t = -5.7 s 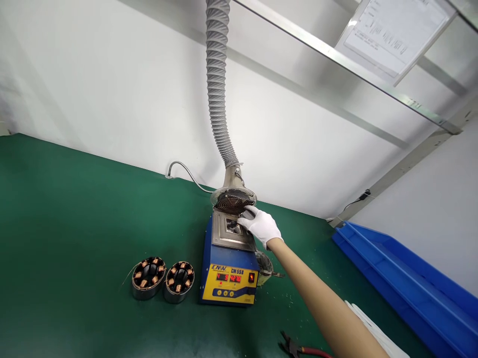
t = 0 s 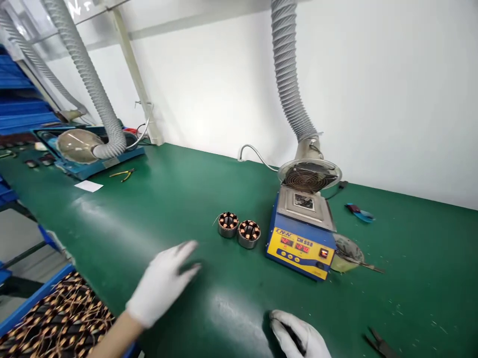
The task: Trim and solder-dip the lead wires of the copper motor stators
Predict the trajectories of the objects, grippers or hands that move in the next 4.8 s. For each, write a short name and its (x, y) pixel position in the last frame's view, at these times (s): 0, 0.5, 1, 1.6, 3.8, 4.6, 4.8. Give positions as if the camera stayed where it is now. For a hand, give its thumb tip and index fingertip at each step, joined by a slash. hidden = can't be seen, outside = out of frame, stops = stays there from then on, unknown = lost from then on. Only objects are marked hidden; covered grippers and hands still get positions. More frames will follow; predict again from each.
copper-wound motor stator with long lead wires: (229, 224) (223, 294) (245, 357) outside hidden outside outside
red-handled cutting pliers: (385, 347) (385, 347) (385, 347) (385, 347) outside outside outside
left hand: (188, 262)/(188, 244) (222, 311)/(227, 298) outside/(263, 355) outside unknown

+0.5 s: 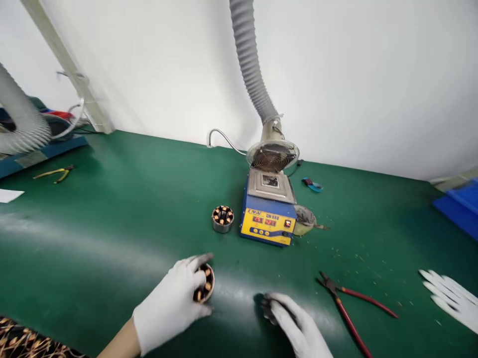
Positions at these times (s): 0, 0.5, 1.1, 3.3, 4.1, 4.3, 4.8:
copper-wound motor stator with long lead wires: (202, 283) (226, 334) (232, 344) hidden outside outside (253, 327)
red-handled cutting pliers: (342, 299) (342, 299) (342, 299) outside (357, 344) (373, 306) (353, 302)
left hand: (201, 301)/(205, 287) (226, 343)/(242, 327) (235, 352)/(240, 334) unknown

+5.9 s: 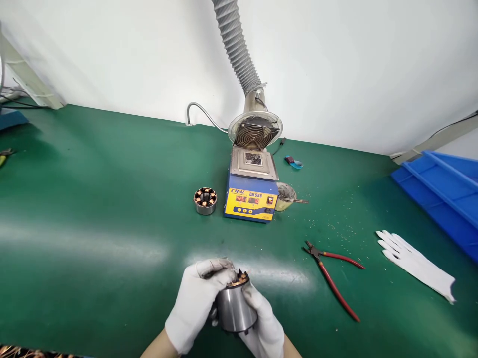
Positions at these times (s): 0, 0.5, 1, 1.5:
copper-wound motor stator with long lead wires: (236, 303) (220, 297) (217, 302) (217, 303)
left hand: (238, 275)/(232, 268) (226, 259)/(227, 252) (216, 262)/(212, 278) (217, 270)/(218, 274)

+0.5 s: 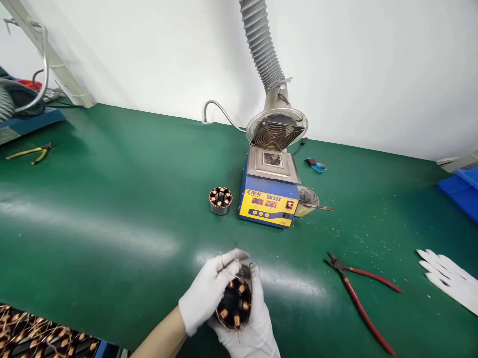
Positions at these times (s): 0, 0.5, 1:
left hand: (241, 263)/(242, 256) (231, 265)/(226, 281) (231, 274)/(232, 278)

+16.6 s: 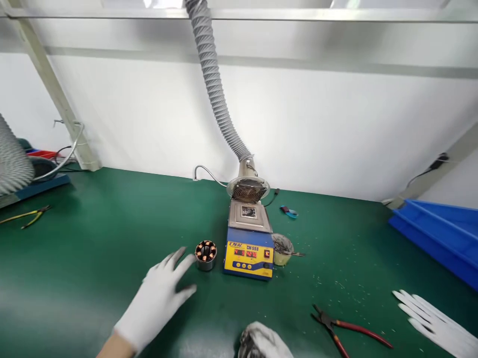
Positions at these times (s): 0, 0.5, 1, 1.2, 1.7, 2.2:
copper-wound motor stator: (206, 255) (207, 287) (208, 337) outside outside outside

